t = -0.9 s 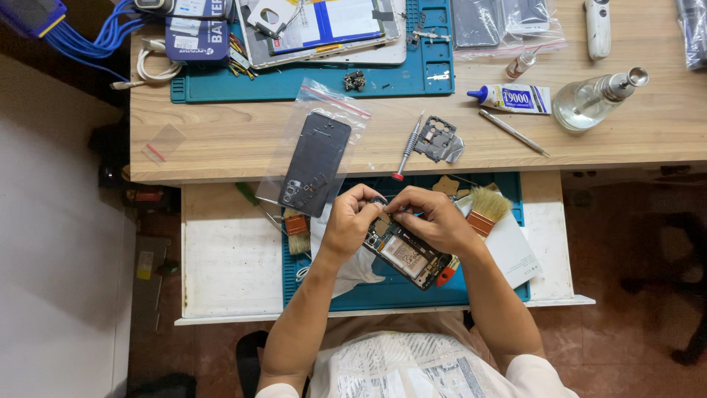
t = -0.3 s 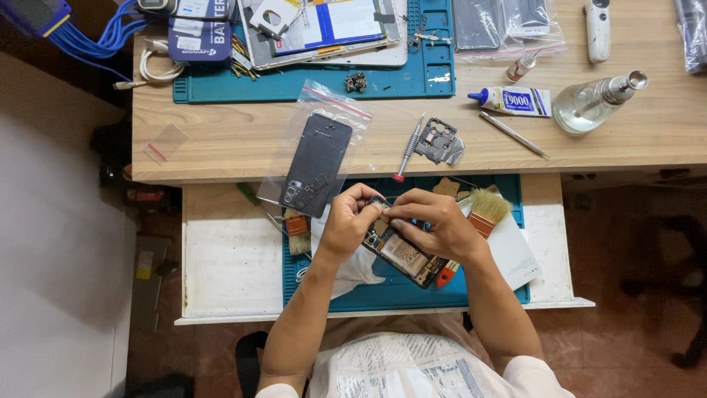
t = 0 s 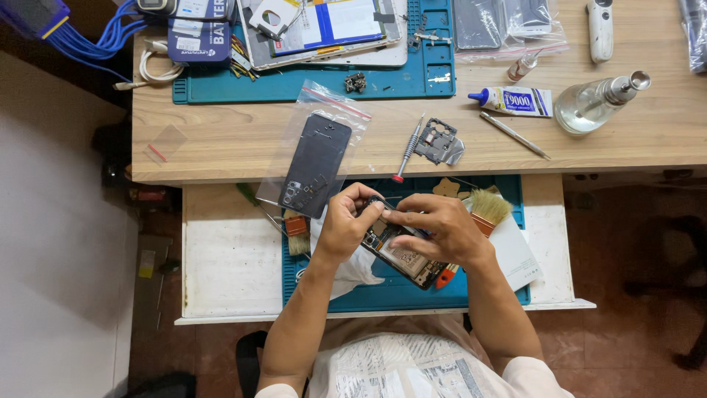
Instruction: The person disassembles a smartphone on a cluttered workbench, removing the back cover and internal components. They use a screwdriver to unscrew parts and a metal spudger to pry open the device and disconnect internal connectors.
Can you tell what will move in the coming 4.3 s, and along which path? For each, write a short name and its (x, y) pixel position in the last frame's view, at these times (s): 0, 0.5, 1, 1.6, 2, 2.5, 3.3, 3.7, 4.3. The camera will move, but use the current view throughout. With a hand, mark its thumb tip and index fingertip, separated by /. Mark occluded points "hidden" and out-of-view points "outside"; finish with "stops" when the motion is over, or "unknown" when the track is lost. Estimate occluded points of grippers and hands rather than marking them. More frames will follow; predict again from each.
right hand: (389, 238)/(385, 219) (399, 210)/(391, 202) (397, 211)/(393, 204) (402, 209)/(391, 208) (403, 209)/(391, 208) (402, 211)/(389, 210) (402, 213)/(388, 210) (402, 209)/(389, 209) (399, 205)/(390, 210)

